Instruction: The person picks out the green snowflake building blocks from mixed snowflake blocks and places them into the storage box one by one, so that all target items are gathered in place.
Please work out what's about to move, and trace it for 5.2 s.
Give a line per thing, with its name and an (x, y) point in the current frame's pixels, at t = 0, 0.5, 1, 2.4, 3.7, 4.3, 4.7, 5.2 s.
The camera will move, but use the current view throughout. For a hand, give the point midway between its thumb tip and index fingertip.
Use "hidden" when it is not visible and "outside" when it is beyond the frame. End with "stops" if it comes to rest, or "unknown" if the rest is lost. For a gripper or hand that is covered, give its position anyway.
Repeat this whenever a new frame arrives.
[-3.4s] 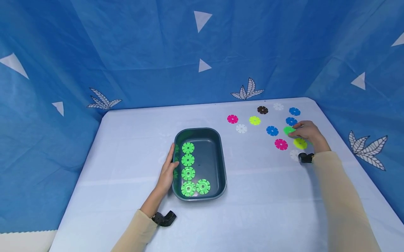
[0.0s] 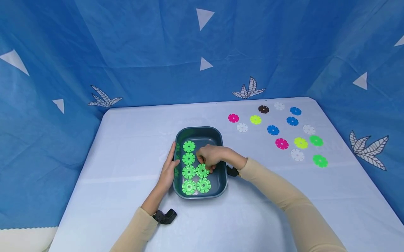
green snowflake block: (316, 141) (316, 141) (316, 141) (316, 141) (318, 138) (309, 133) (279, 131) (234, 134)
right hand: (205, 168) (205, 168) (205, 169) (294, 130) (324, 141) (314, 131) (284, 129) (238, 131)

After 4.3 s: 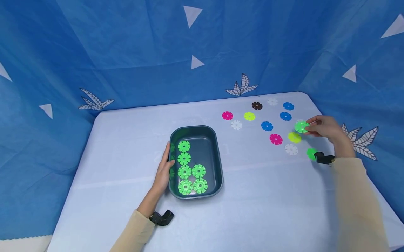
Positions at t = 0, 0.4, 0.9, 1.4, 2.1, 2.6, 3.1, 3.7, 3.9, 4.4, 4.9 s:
green snowflake block: (302, 127) (272, 127) (228, 132) (197, 148) (197, 156) stops
right hand: (307, 126) (278, 125) (232, 129) (199, 145) (199, 152) (199, 153) (199, 154) (200, 144) (218, 141) (289, 141) (319, 149)

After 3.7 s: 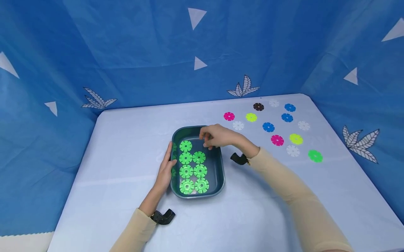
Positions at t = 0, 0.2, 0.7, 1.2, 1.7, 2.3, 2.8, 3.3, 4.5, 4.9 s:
green snowflake block: (316, 156) (316, 156) (316, 156) (316, 156) (316, 155) (316, 153) (305, 144) (258, 135) (198, 140) (199, 142)
right hand: (202, 144) (220, 141) (290, 142) (320, 150) (318, 157) (321, 155) (310, 142) (262, 133) (199, 137) (201, 138)

